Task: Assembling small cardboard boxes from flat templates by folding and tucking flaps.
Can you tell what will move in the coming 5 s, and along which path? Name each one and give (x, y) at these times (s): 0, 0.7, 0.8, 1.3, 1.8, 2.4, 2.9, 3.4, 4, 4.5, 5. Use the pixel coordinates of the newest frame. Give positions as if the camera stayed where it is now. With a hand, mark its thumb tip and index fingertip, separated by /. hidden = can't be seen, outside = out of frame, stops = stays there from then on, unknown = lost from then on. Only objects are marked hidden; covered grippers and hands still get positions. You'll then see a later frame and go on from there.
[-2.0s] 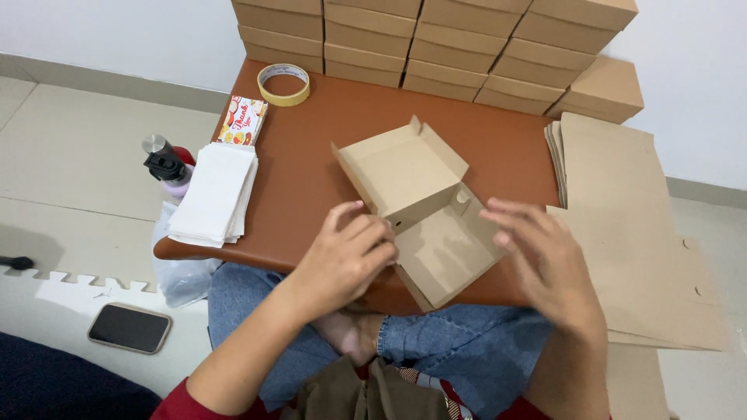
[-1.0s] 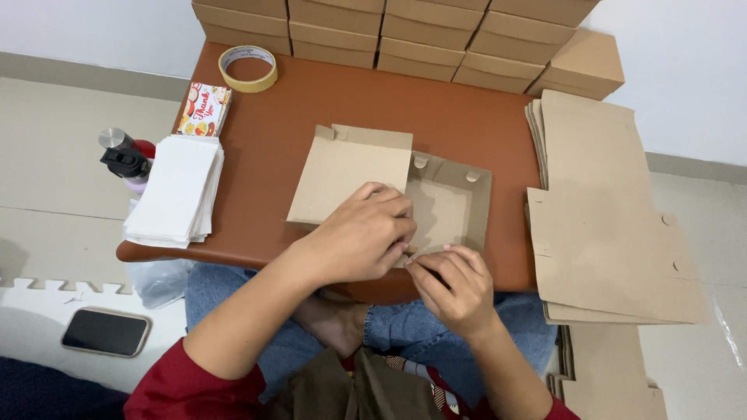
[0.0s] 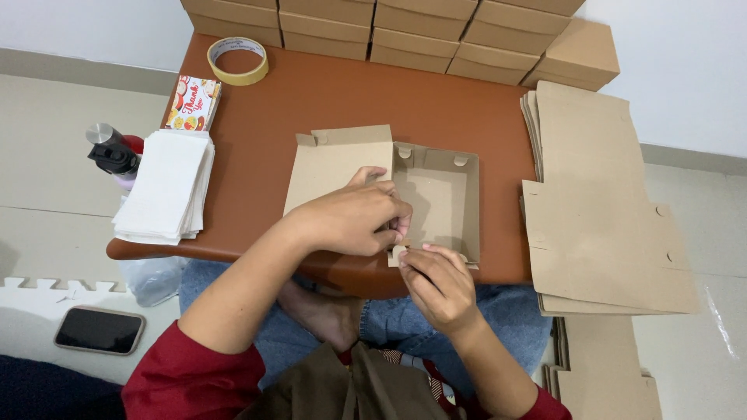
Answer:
brown cardboard box with hinged lid: (394, 192) (389, 186) (388, 186) (386, 189) (385, 188) (372, 184) (366, 183) (370, 183) (375, 181) (374, 184) (392, 205)
left hand: (394, 240)/(389, 238) (398, 261)/(394, 240) (388, 253)/(392, 237) (393, 243)/(400, 229) (322, 256)/(320, 246) (324, 251)/(317, 249) (331, 252)/(329, 248) (335, 253)/(332, 246) (329, 265)/(330, 250) (334, 269)/(340, 262) (302, 261)/(301, 255)
right hand: (401, 260)/(405, 273) (412, 241)/(414, 252) (412, 240)/(416, 252) (420, 251)/(418, 243) (432, 243)/(424, 222) (357, 246)/(357, 251) (348, 252)/(349, 265) (345, 251)/(347, 264) (346, 248)/(348, 260) (360, 264)/(356, 260) (446, 272)/(430, 290)

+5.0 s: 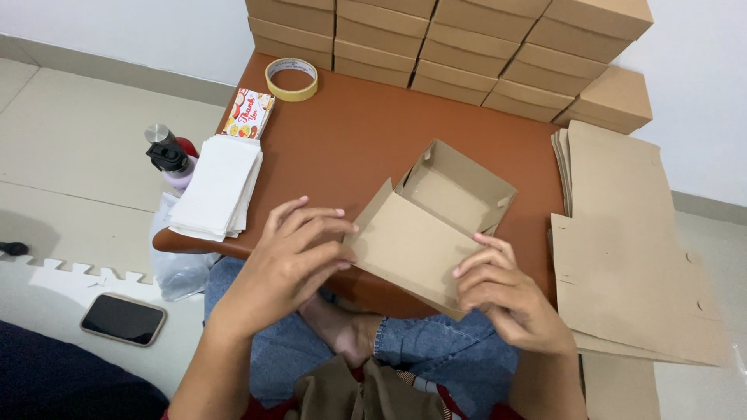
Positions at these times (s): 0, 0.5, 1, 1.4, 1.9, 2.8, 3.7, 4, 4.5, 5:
brown cardboard box with hinged lid: (434, 228) (447, 219) (446, 200) (445, 197) (441, 192) (443, 194) (439, 182) (433, 187) (443, 168) (422, 166)
left hand: (346, 272)/(346, 266) (452, 300)/(463, 301) (471, 279)/(469, 278) (473, 283)/(474, 282) (473, 273)/(465, 285) (476, 275)/(461, 269) (485, 263)/(474, 257) (487, 249)/(491, 235) (367, 259)/(390, 250) (417, 268)/(433, 252)
right hand: (478, 298)/(463, 314) (569, 247)/(557, 221) (502, 268)/(499, 271) (487, 269)/(487, 265) (483, 269)/(478, 263) (497, 273)/(492, 276) (503, 256)/(485, 253) (497, 267)/(495, 250) (542, 171)/(534, 173) (484, 139)/(475, 112)

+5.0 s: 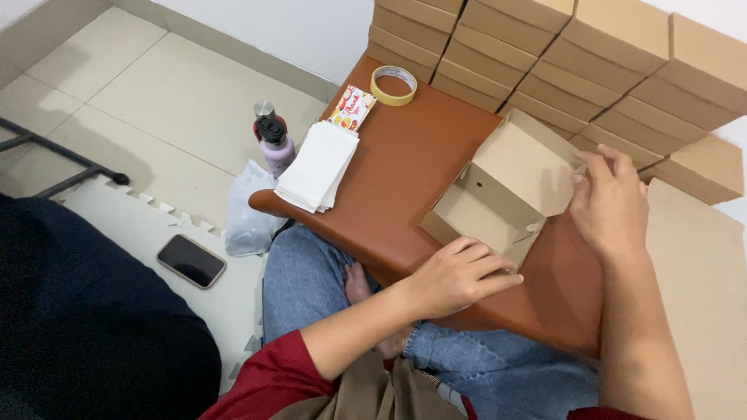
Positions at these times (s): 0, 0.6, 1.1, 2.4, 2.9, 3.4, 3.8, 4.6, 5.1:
brown cardboard box with hinged lid: (504, 192) (504, 198) (504, 198) (504, 198) (504, 198) (503, 188) (507, 201) (494, 225) (502, 224)
white paper napkin: (316, 166) (310, 151) (311, 149) (495, 228) (497, 224) (497, 224) (497, 224) hidden hidden
left hand: (499, 286)/(518, 276) (281, 193)/(287, 184) (287, 196)/(290, 186) (456, 196)/(460, 197) (472, 176)/(493, 161) (462, 153)/(463, 155) (456, 171)/(463, 157) (421, 232)/(436, 204) (443, 247)/(450, 223)
right hand: (586, 183)/(583, 157) (306, 191)/(302, 180) (308, 178)/(309, 177) (500, 248)/(503, 249) (528, 226)/(536, 234) (570, 212)/(599, 183) (560, 221)/(571, 195) (547, 279)/(545, 249) (524, 288)/(538, 260)

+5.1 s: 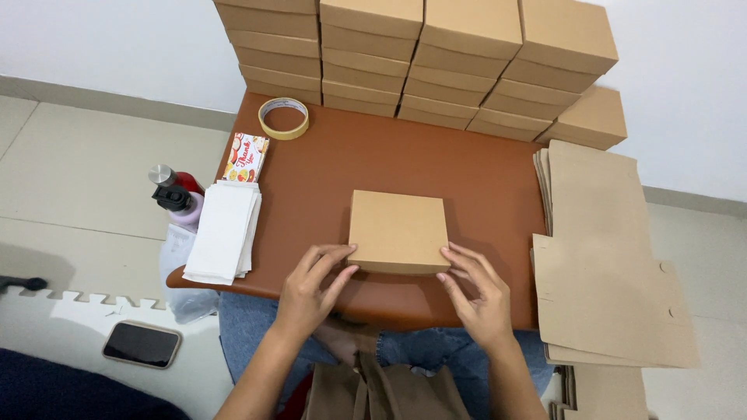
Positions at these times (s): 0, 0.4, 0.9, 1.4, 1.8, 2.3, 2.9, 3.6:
brown cardboard box with hinged lid: (398, 231) (398, 231) (396, 231) (407, 230) (565, 198) (626, 127) (622, 97) (618, 101)
left hand: (353, 270)/(352, 246) (351, 271)/(352, 247) (355, 275)/(352, 248) (356, 269)/(349, 238) (507, 224)/(512, 203) (571, 146)/(577, 126) (553, 115)/(567, 99) (533, 298)/(541, 258)
right hand: (440, 279)/(443, 250) (443, 279)/(447, 254) (440, 277)/(441, 258) (439, 284)/(445, 266) (599, 252)/(602, 243) (656, 166)/(662, 153) (641, 143)/(651, 115) (548, 305)/(564, 269)

